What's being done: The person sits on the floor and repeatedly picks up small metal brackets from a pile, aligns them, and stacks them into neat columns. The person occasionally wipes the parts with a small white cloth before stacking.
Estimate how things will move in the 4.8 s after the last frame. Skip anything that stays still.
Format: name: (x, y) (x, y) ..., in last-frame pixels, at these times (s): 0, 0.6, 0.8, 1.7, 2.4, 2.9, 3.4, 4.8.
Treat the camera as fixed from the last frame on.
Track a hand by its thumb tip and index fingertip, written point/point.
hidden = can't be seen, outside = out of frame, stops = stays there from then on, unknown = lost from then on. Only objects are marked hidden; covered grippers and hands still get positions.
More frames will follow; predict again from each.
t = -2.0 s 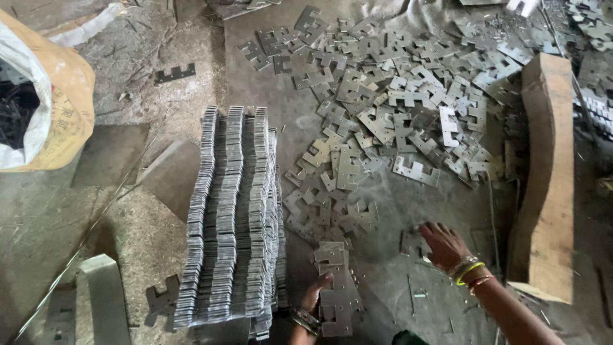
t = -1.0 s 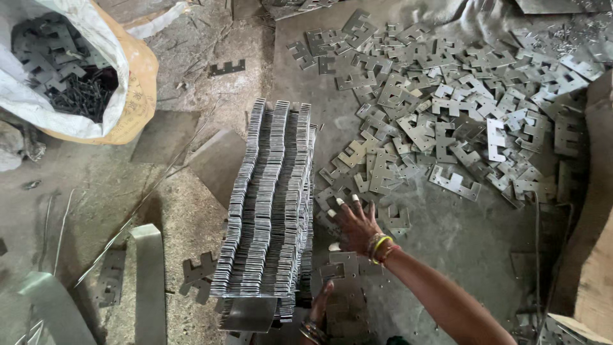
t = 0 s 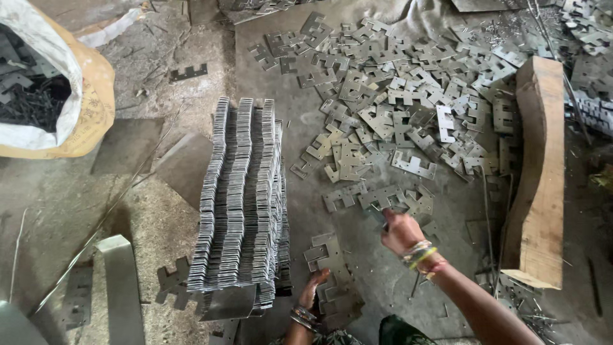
first bundle of metal brackets: (334, 278) (337, 284) (338, 284) (337, 279) (353, 271) (390, 280) (366, 270) (371, 291)
left hand: (322, 268)/(336, 267) (322, 275)/(333, 274) (324, 271)/(338, 272) (322, 272)/(333, 271) (344, 268)/(351, 261) (381, 293)/(385, 267) (339, 249)/(342, 241) (347, 264)/(359, 270)
right hand: (387, 233)/(384, 220) (387, 205)/(380, 194) (380, 226)/(373, 219) (457, 260)/(438, 239) (380, 272)/(384, 240) (377, 293)/(391, 255) (381, 288)/(384, 247) (391, 298)/(388, 263)

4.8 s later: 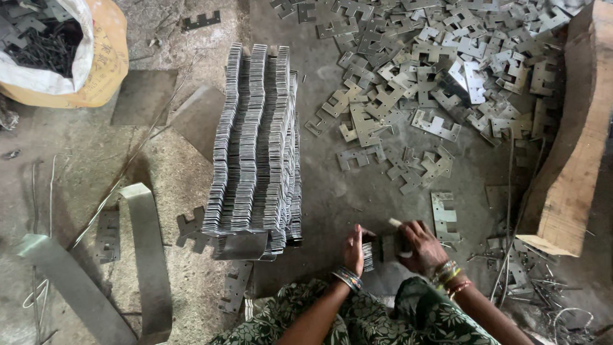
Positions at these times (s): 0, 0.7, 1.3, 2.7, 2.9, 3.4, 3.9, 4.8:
first bundle of metal brackets: (379, 251) (397, 234) (348, 196) (281, 223) (279, 221) (285, 222) (277, 223) (285, 216)
small stack of metal brackets: hidden hidden hidden (304, 162) (297, 184) (302, 182) (312, 201) (294, 186)
left hand: (357, 225)/(369, 231) (405, 234)/(399, 207) (226, 217)/(229, 204) (266, 217)/(234, 192) (263, 216)/(234, 188) (267, 212)/(244, 189) (258, 214)/(245, 191) (267, 215)/(256, 197)
right hand: (399, 258)/(399, 225) (392, 251)/(395, 232) (366, 214)/(355, 174) (318, 187)/(329, 163) (301, 192)/(301, 170) (307, 183)/(310, 159) (322, 212)/(326, 184) (304, 206)/(312, 166)

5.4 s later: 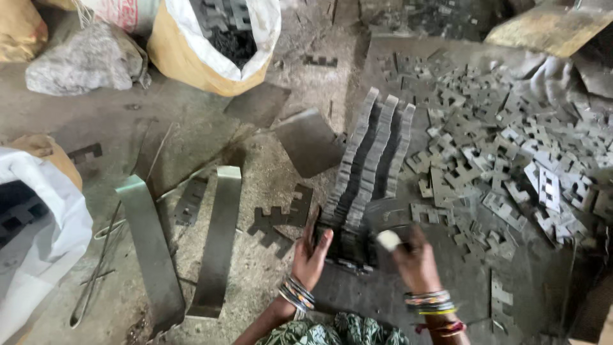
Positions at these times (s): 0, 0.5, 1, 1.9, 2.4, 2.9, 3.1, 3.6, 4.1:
small stack of metal brackets: (387, 225) (404, 268) (368, 215) (459, 265) (471, 290) (463, 272) (458, 265) (439, 261) (457, 286)
left hand: (328, 233)/(315, 211) (323, 220)/(316, 204) (321, 221)/(319, 212) (289, 229)/(294, 219) unknown
right hand: (409, 239)/(411, 223) (391, 266)/(392, 259) (356, 237)/(367, 216) (408, 265)/(406, 263) (384, 279)/(390, 270) (405, 291)/(409, 275) (408, 289)/(419, 273) (422, 279)/(430, 272) (457, 285)/(454, 264)

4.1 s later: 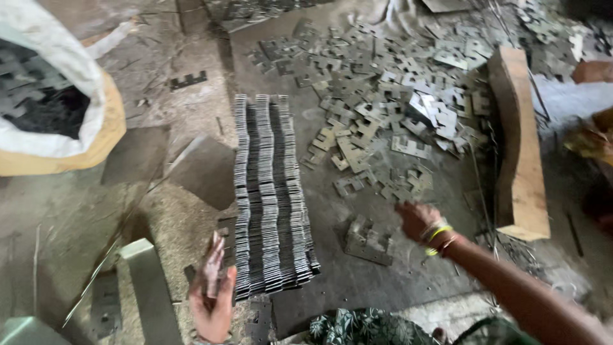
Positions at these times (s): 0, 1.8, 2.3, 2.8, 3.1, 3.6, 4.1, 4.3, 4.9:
bent hairpin metal rod: (485, 196) (474, 78) (447, 158) (505, 175) (472, 218) (453, 148) (433, 169) (473, 209) (498, 201)
left hand: (229, 271)/(219, 244) (334, 284)/(333, 257) (342, 277)/(338, 262) (443, 291)/(425, 276) outside/(534, 332) (552, 321)/(542, 302) (382, 287)/(375, 268) (372, 249)/(363, 231) (360, 213)/(363, 207)
right hand: (409, 224)/(400, 208) (440, 122)/(450, 117) (416, 219)/(425, 207) (464, 230)/(480, 217) (448, 287)/(457, 270) (450, 217)/(454, 198) (430, 231)/(433, 216) (458, 263)/(464, 239) (404, 226)/(397, 218)

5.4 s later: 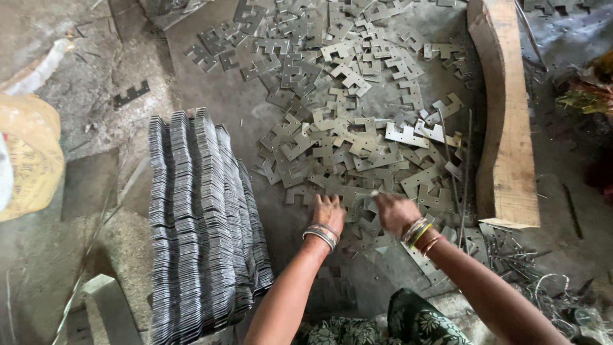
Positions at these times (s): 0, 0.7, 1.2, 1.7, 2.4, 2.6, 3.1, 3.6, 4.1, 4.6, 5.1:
second bundle of metal brackets: hidden (324, 199) (342, 229) (360, 221) (346, 239) (344, 246) (346, 252) (352, 265) (351, 259) (358, 258) (364, 249)
bent hairpin metal rod: (460, 187) (460, 187) (460, 187) (460, 187) (460, 187) (460, 187) (460, 187) (460, 187) (472, 202) stops
left hand: (337, 213)/(336, 204) (329, 214)/(326, 206) (330, 212)/(345, 219) (359, 216)/(356, 218) (312, 222)/(361, 217) (334, 221)/(360, 219) (348, 236)/(357, 234) (355, 240)/(365, 243) (355, 238)/(366, 241) (365, 245)/(369, 246) (362, 242)/(366, 237)
right hand: (381, 208)/(379, 201) (414, 212)/(412, 205) (465, 215)/(482, 186) (376, 238)/(381, 217) (425, 213)/(423, 191) (433, 195)/(437, 176) (427, 203)/(425, 190) (451, 246)/(445, 220) (449, 233)/(451, 215) (421, 261)/(425, 242) (422, 236)/(430, 218)

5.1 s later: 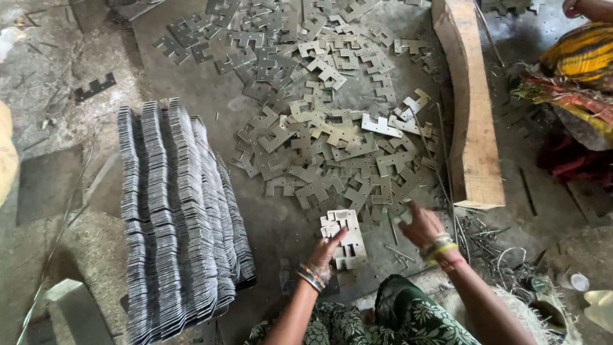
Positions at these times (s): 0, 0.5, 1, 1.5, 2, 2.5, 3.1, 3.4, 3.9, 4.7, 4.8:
second bundle of metal brackets: (345, 240) (335, 241) (335, 244) (329, 244) (334, 239) (323, 240) (309, 250) (310, 252) (310, 254) (308, 259) (310, 259)
left hand: (342, 233)/(346, 228) (335, 239)/(337, 233) (336, 226)/(345, 231) (323, 223)/(333, 225) (316, 216)/(336, 220) (319, 226)/(331, 225) (296, 233)/(312, 233) (297, 235)/(316, 238) (299, 237)/(316, 239) (293, 243)/(313, 243) (293, 242)/(318, 244)
right hand: (399, 225)/(406, 207) (405, 222)/(410, 212) (407, 203)/(396, 186) (403, 183)/(383, 167) (380, 188)/(383, 173) (384, 189)/(387, 174) (365, 204)/(352, 189) (366, 206)/(354, 192) (361, 227)/(350, 217) (363, 246)/(359, 236) (352, 246)/(358, 234)

